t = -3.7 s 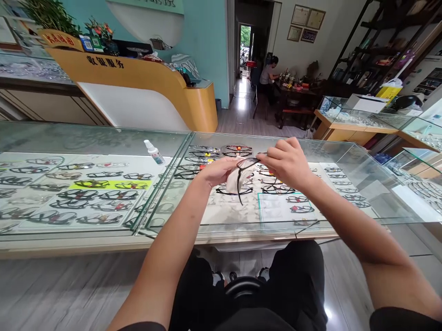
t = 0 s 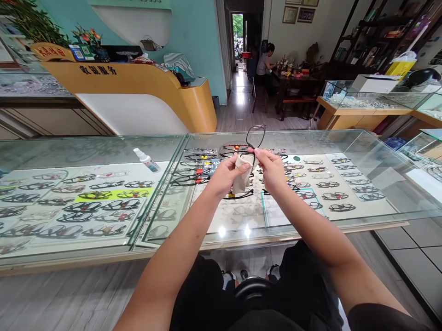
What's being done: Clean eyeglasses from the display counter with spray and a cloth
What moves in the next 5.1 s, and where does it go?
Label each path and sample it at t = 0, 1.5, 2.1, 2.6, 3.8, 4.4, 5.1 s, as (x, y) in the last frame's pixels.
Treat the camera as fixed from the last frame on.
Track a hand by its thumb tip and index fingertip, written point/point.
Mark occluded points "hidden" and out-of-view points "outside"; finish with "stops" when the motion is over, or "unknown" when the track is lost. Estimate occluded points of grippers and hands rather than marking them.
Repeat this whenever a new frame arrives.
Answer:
black-framed eyeglasses with red tag: (253, 150) (249, 153) (252, 151) (250, 150) (244, 160) (236, 175) (243, 168)
beige cleaning cloth: (242, 175) (241, 177) (239, 175) (242, 174) hidden (225, 178) (231, 168)
right hand: (254, 148)/(248, 152) (247, 155)/(246, 164) (253, 149)/(255, 160) (250, 150)/(252, 160) (246, 166)/(242, 166) (240, 175)/(234, 176) (243, 165)/(240, 168)

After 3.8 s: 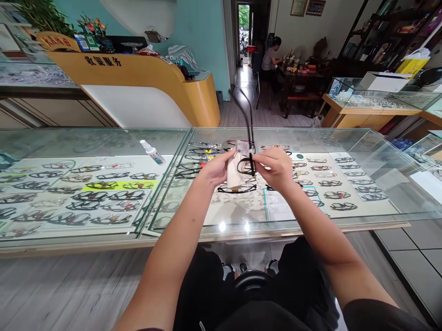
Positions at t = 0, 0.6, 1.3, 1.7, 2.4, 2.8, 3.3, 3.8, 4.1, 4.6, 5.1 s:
black-framed eyeglasses with red tag: (249, 154) (240, 169) (247, 163) (247, 164) (249, 165) (250, 164) (252, 162) (251, 164) (251, 164) (258, 153) (269, 144)
beige cleaning cloth: hidden (229, 173) (235, 162) (235, 162) (234, 172) (237, 171) (236, 164) (238, 170) (239, 171) (234, 159) (197, 155)
right hand: (251, 161)/(246, 161) (244, 170)/(238, 170) (247, 159)/(244, 162) (245, 164)/(244, 167) (247, 164)/(249, 167) (247, 162)/(250, 167) (250, 159)/(253, 163) (248, 162)/(251, 166) (250, 162)/(251, 166) (258, 151)/(260, 157) (270, 139)/(268, 144)

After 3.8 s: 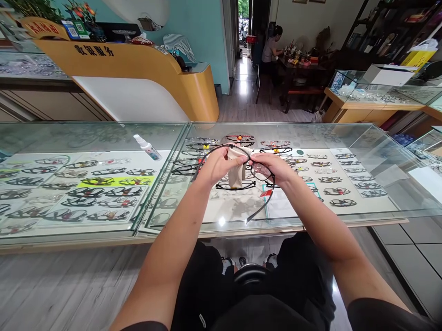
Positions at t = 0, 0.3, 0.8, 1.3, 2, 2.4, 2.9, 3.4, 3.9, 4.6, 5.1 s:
black-framed eyeglasses with red tag: (250, 160) (250, 160) (257, 149) (268, 140) (270, 134) (275, 132) (281, 135) (257, 116) (256, 117) (266, 23) (256, 36)
beige cleaning cloth: (236, 166) (237, 167) (232, 155) (192, 151) (128, 171) (124, 188) stops
left hand: (250, 160)/(244, 155) (250, 154)/(239, 158) (232, 138)/(231, 148) (176, 125)/(195, 138) (139, 165)/(134, 165) (200, 155)/(189, 143) (271, 146)/(273, 148) (232, 113)/(232, 115) (227, 117)/(222, 112) (210, 53)/(204, 5) (236, 63)/(207, 26)
right hand: (247, 158)/(249, 162) (248, 158)/(249, 162) (257, 147)/(258, 153) (270, 134)/(268, 140) (274, 133)/(269, 135) (278, 130)/(274, 133) (284, 126)/(278, 132) (286, 132)/(284, 122) (287, 126)/(286, 120) (329, 47)/(321, 37) (289, 65)/(301, 34)

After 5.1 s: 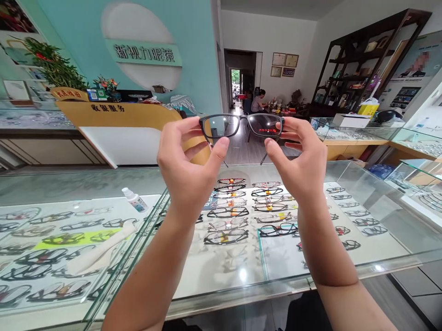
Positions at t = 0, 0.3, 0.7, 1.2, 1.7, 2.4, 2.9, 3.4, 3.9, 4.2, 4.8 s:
left hand: (227, 142)/(206, 121) (226, 141)/(202, 121) (228, 142)/(201, 120) (228, 141)/(197, 118) (227, 141)/(194, 116) (219, 138)/(201, 118) (222, 138)/(208, 122) (224, 139)/(197, 118) (228, 141)/(195, 119) (226, 142)/(197, 117) (229, 140)/(182, 107)
right hand: (269, 141)/(275, 121) (265, 138)/(276, 117) (264, 141)/(275, 115) (260, 141)/(266, 121) (256, 142)/(258, 127) (260, 140)/(271, 112) (264, 139)/(274, 108) (262, 142)/(269, 114) (260, 141)/(262, 120) (261, 142)/(268, 112) (262, 141)/(272, 106)

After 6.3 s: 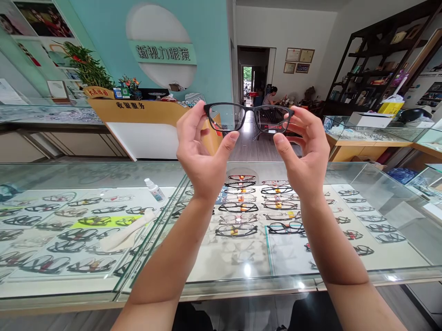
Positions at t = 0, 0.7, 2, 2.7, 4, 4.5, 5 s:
black-framed eyeglasses with red tag: (249, 118) (251, 120) (252, 129) (260, 144) (259, 136) (223, 174) (194, 225)
left hand: (237, 133)/(203, 99) (239, 136)/(208, 107) (245, 146)/(210, 114) (254, 156)/(235, 122) (267, 147)/(261, 152) (222, 179)/(219, 181) (190, 223)/(191, 221)
right hand: (278, 138)/(290, 107) (277, 138)/(284, 111) (291, 127)/(279, 114) (267, 144)/(263, 141) (260, 142)/(254, 143) (245, 176)/(240, 178) (260, 185)/(268, 194)

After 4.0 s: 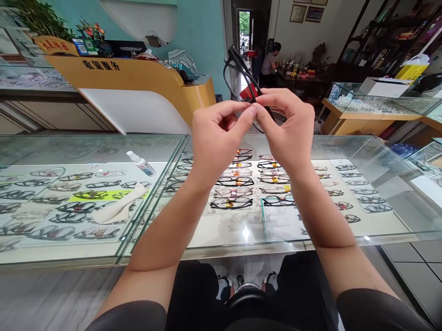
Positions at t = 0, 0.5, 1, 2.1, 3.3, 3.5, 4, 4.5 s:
black-framed eyeglasses with red tag: (251, 90) (208, 143) (186, 198) stops
black-framed eyeglasses with red tag: hidden hidden (192, 188) (199, 181) (225, 162) (242, 160) stops
left hand: (262, 106)/(254, 116) (208, 150)/(205, 152) (181, 197)/(183, 196) (188, 185)/(189, 182) (224, 165)/(219, 165) (244, 161)/(237, 162) (243, 164)/(237, 165) (244, 165)/(239, 167)
right hand: (253, 101)/(246, 104) (234, 146)/(228, 149) (255, 158)/(264, 169) (265, 151)/(281, 165) (275, 167)/(279, 157) (269, 167)/(275, 158) (256, 168)/(265, 165) (249, 168)/(262, 166)

